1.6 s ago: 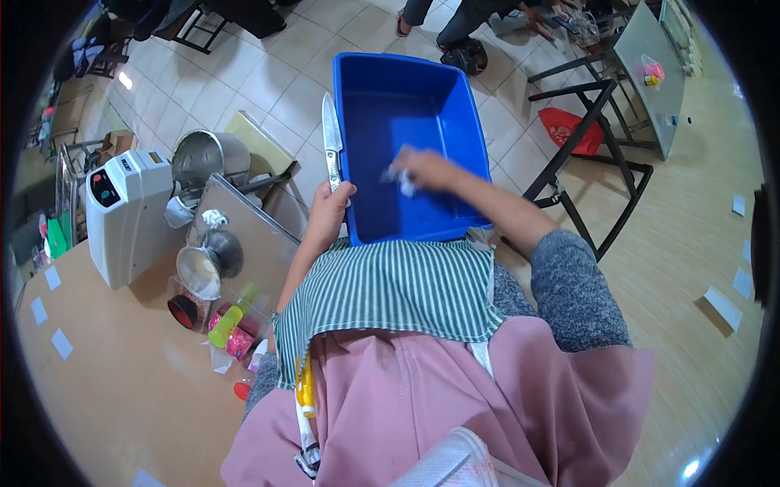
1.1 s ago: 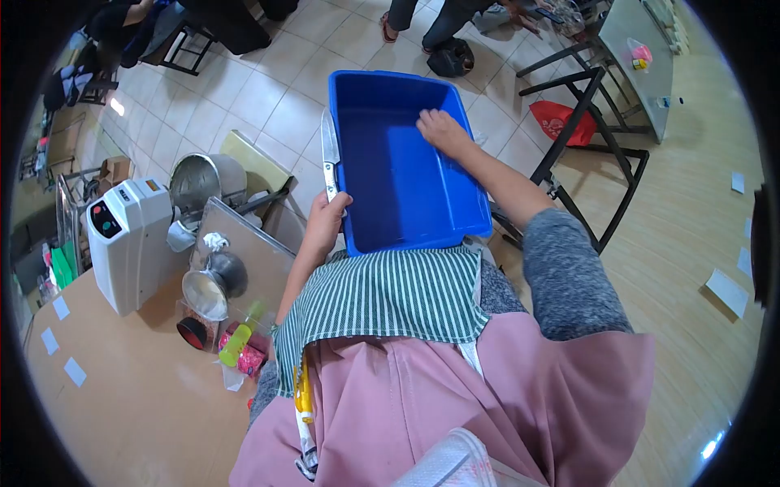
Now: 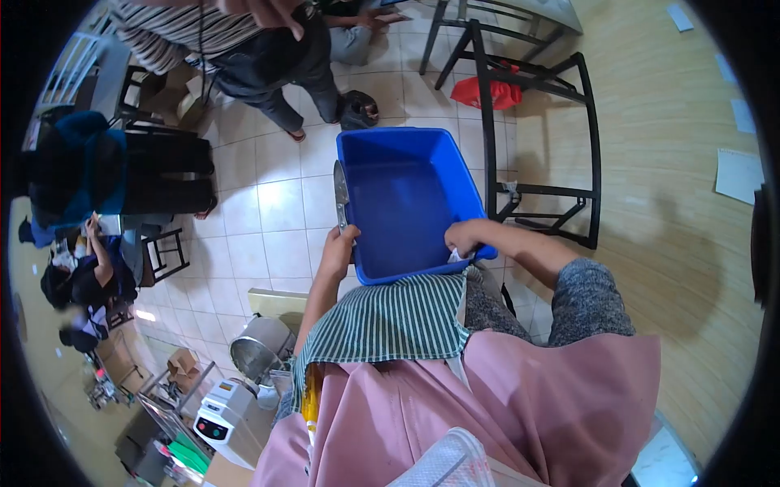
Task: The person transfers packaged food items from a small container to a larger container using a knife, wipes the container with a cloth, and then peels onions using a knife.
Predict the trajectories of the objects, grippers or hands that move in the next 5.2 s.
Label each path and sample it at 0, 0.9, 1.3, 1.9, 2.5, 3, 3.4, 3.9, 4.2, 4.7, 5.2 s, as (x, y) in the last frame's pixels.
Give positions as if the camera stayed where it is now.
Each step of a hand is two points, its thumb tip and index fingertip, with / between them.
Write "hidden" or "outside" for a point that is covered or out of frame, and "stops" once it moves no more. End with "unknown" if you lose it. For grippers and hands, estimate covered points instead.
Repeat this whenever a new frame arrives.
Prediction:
blue plastic tub: (412, 203) (426, 166) (421, 170) (419, 160) (424, 134) (424, 127) (421, 112) (405, 110) (414, 99) (399, 71) (394, 66)
steel kitchen knife: (341, 198) (366, 123) (369, 124) (371, 113) (376, 101) (379, 83) (375, 73) (367, 61) (369, 60) (375, 41) (372, 46)
crumpled white tissue: (457, 253) (438, 182) (422, 121) (413, 146) (490, 128) hidden hidden hidden hidden hidden (430, 75)
left hand: (357, 229)/(359, 232) (358, 151)/(355, 159) (356, 154)/(353, 161) (359, 140)/(356, 149) (375, 118)/(376, 126) (377, 99)/(377, 107) (371, 87)/(368, 98) (355, 73)/(349, 76) (360, 70)/(351, 69) (374, 51)/(368, 55) (374, 54)/(371, 59)
right hand: (464, 253)/(460, 250) (434, 184)/(445, 178) (422, 133)/(425, 122) (414, 158)/(415, 150) (482, 135)/(476, 144) (467, 171)/(469, 188) (463, 159)/(463, 163) (434, 147)/(435, 153) (445, 125)/(452, 130) (429, 82)/(432, 84) (424, 77)/(424, 75)

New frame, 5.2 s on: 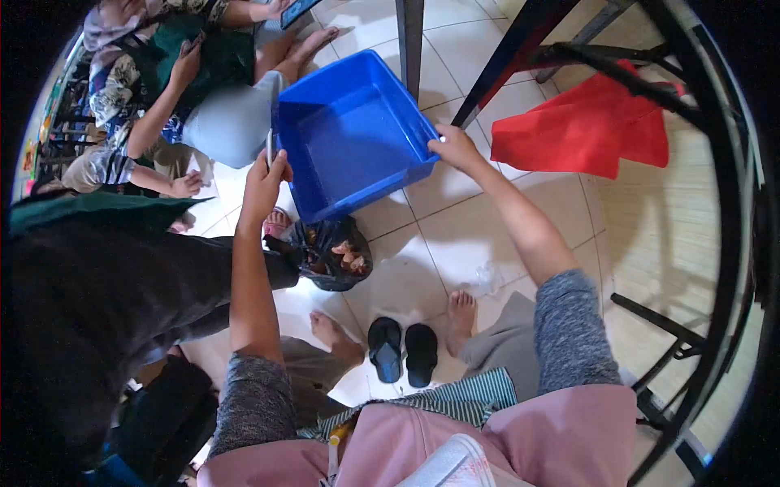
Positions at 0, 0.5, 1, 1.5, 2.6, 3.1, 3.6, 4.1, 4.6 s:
steel kitchen knife: (271, 134) (348, 171) (345, 175) (352, 169) (393, 212) (328, 259) (330, 234) (336, 238) (352, 246)
crumpled white tissue: (441, 139) (443, 169) (477, 165) hidden (461, 221) stops
black plastic bag: (331, 252) (331, 252) (331, 252) (331, 252) (331, 252) (322, 259) (315, 274) (319, 261) (321, 258)
bunch of brown onions: (349, 256) (349, 256) (349, 256) (349, 256) (349, 256) (319, 263) (316, 252) (310, 236) (313, 240)
left hand: (285, 152)/(287, 165) (348, 199)/(343, 201) (351, 198)/(346, 202) (361, 192)/(355, 191) (403, 261)/(396, 244) (306, 307)/(305, 299) (288, 291)/(283, 289) (328, 284)/(325, 270) (327, 348)/(324, 344)
right hand: (427, 145)/(425, 138) (433, 172)/(434, 165) (459, 165)/(465, 168) (489, 294)/(502, 277) (391, 224)/(386, 233) (343, 273)/(331, 250) (326, 251)/(330, 237) (345, 251)/(340, 237) (355, 246)/(347, 242)

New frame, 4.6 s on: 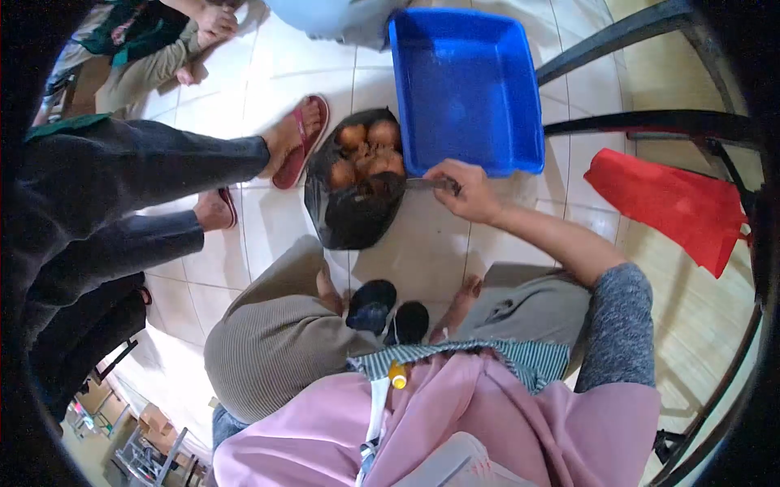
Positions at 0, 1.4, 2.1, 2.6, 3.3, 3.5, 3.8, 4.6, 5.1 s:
steel kitchen knife: (435, 184) (418, 205) (426, 194) (483, 172) (404, 264) (441, 300) (517, 366) (451, 179) (462, 163)
pair of black flip-flops: (388, 313) (410, 314) hidden hidden hidden hidden hidden (341, 321) (341, 321)
left hand: (304, 293)/(300, 286) (398, 323)/(407, 310) (392, 306)/(401, 294) (375, 297)/(383, 284) (358, 281)/(358, 264) (356, 275)/(354, 258) (349, 272)/(346, 256) (282, 329)/(280, 313) (296, 232)/(300, 197)
right hand: (437, 186)/(431, 176) (428, 215)/(422, 203) (441, 205)/(437, 193) (485, 183)/(490, 167) (445, 297)/(449, 266) (468, 329)/(481, 308) (538, 392)/(562, 375) (442, 202)/(456, 192) (444, 156)/(447, 162)

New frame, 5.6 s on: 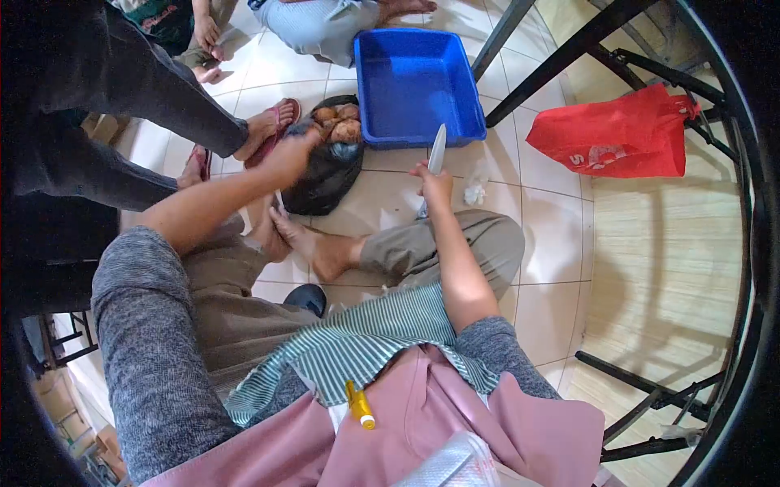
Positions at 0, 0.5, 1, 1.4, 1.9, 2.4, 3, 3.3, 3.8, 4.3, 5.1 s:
steel kitchen knife: (435, 163) (418, 167) (403, 175) (421, 188) (429, 187) (368, 211) (400, 192) (410, 192) (411, 197) (445, 131) (443, 141)
black plastic bag: (324, 158) (345, 195) (348, 198) (357, 200) (363, 204) (349, 213) (347, 210) (350, 208) (362, 186) (375, 173) (378, 125)
round brown onion: hidden hidden (330, 144) (341, 142) (328, 113) (315, 84) stops
bunch of brown onions: (338, 124) (361, 185) (367, 156) (379, 159) (394, 162) (377, 167) stops
left hand: (306, 152)/(313, 145) (360, 272)/(361, 256) (323, 160)/(315, 160) (328, 160)/(316, 187) (340, 177)/(327, 201) (335, 209)/(318, 215) (319, 249)/(307, 243) (339, 234)/(329, 239) (365, 126)/(342, 139) (335, 186)/(336, 176) (337, 130)/(339, 138)
right hand: (417, 166)/(421, 164) (399, 168)/(404, 171) (386, 176)/(390, 190) (406, 189)/(407, 188) (416, 193)/(432, 189) (356, 219)/(371, 222) (382, 200)/(386, 204) (391, 196)/(394, 200) (384, 195)/(397, 184) (405, 129)/(414, 129) (414, 145)/(439, 144)

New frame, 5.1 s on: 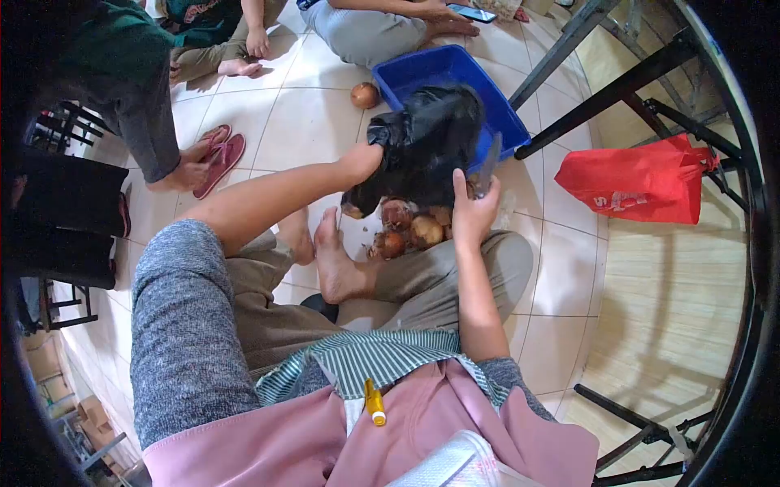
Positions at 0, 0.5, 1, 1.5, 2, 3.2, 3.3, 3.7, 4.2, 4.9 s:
steel kitchen knife: (486, 173) (415, 192) (387, 153) (372, 205) (410, 194) (352, 215) (351, 201) (357, 199) (360, 194) (390, 175)
black plastic bag: (420, 146) (408, 143) (410, 159) (304, 198) (315, 192) (338, 193) (337, 190) (335, 184) (333, 184) (341, 205)
golden-brown onion: hidden hidden (316, 151) (316, 151) (316, 151) (316, 151) (316, 151) (312, 140) (307, 128) (353, 176)
left hand: (383, 146)/(382, 154) (380, 148)/(393, 166) (379, 213)/(374, 143) (258, 164)/(267, 143) (263, 148)/(286, 158) (313, 218)/(324, 166) (318, 219)/(328, 165) (324, 140)/(327, 151) (310, 144)/(314, 117) (362, 190)/(354, 166)
right hand: (459, 173)/(481, 175) (399, 208)/(413, 209) (365, 177)/(363, 186) (372, 224)/(383, 210) (397, 205)/(401, 203) (355, 225)/(361, 203) (351, 211)/(358, 187) (360, 213)/(370, 184) (358, 211)/(372, 183) (378, 181)/(380, 169)

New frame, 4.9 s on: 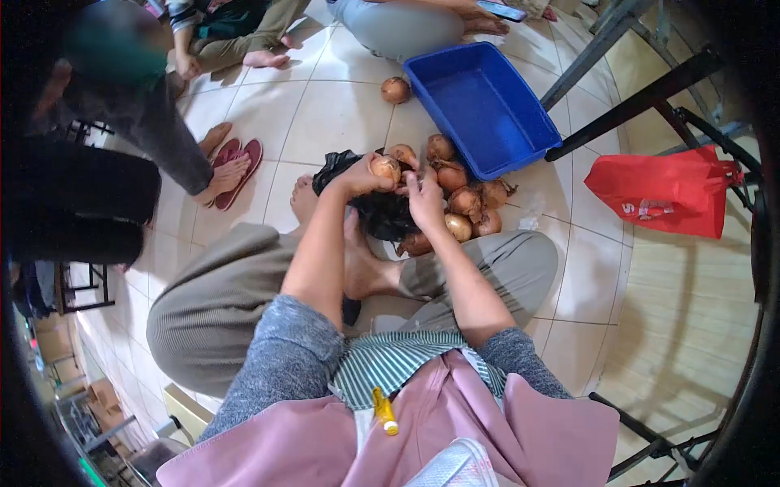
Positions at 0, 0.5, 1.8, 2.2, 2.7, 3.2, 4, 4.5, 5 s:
steel kitchen knife: (420, 170) (379, 196) (379, 196) (378, 200) (380, 202) (393, 206) (394, 194) (396, 179) (395, 180)
golden-brown onion: (384, 170) (369, 201) (373, 204) (373, 207) (378, 215) (381, 215) (391, 215) (382, 187) (364, 184)
left hand: (392, 185)/(384, 161) (389, 216)/(372, 185) (392, 216)/(375, 184) (388, 221)/(381, 193) (389, 227)/(385, 202) (388, 231)/(384, 199) (393, 224)/(392, 197) (381, 206)/(390, 178) (362, 212)/(382, 177)
right hand: (409, 176)/(411, 164) (392, 207)/(397, 185) (389, 210)/(393, 195) (393, 215)/(397, 199) (396, 216)/(394, 201) (403, 218)/(398, 196) (409, 206)/(403, 193) (405, 179)/(396, 175) (407, 179)/(393, 180)

